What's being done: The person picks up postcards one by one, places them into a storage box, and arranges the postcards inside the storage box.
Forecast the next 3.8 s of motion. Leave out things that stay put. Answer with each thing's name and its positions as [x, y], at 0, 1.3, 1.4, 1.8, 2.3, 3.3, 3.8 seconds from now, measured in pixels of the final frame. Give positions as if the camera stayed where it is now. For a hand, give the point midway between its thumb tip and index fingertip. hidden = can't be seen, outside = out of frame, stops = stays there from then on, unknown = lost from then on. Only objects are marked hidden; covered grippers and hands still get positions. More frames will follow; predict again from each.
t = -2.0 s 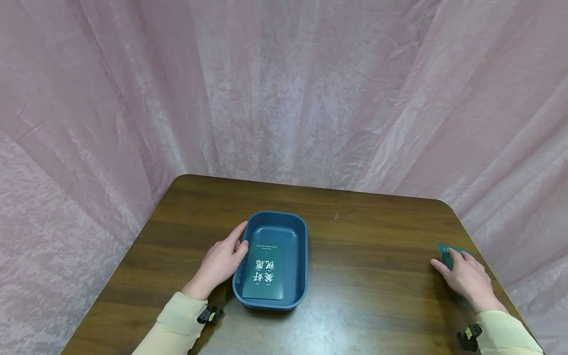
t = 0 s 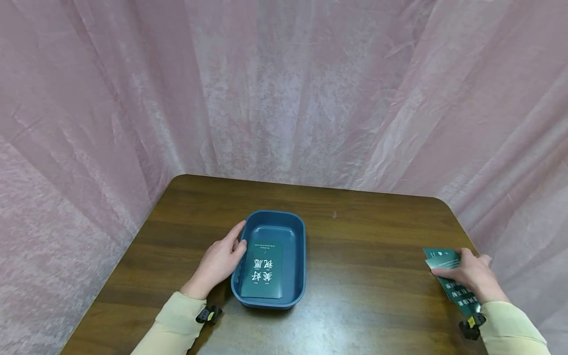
green postcard with three short rows of white characters: [455, 281] [424, 264] [419, 263] [402, 259] [384, 256] [348, 250] [328, 252]
right hand: [442, 260] [413, 234] [409, 234] [394, 230] [375, 228] [347, 222] [331, 223]

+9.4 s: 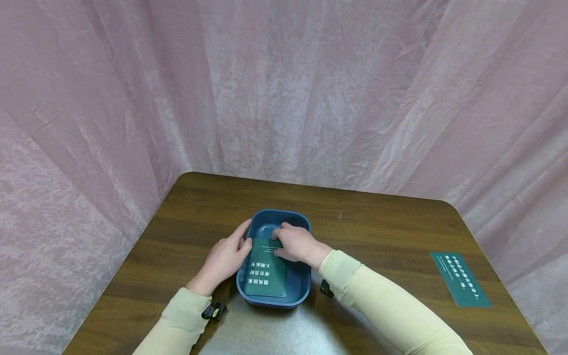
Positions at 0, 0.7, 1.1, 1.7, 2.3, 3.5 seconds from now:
right hand: [271, 246] [271, 243] [275, 236] [298, 224] [331, 223] [408, 237]

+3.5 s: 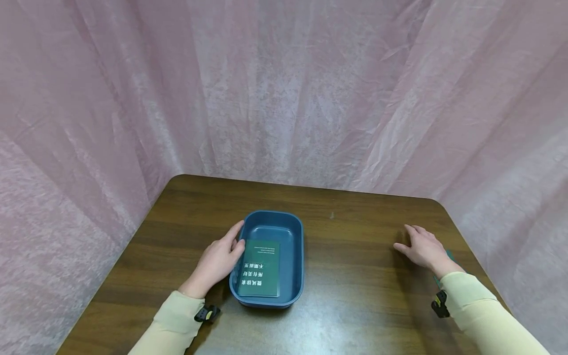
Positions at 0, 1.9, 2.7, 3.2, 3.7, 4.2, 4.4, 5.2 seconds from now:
green postcard with two long lines of white characters: [444, 270] hidden hidden [451, 274] [432, 270] [388, 258] [374, 255] [324, 252]

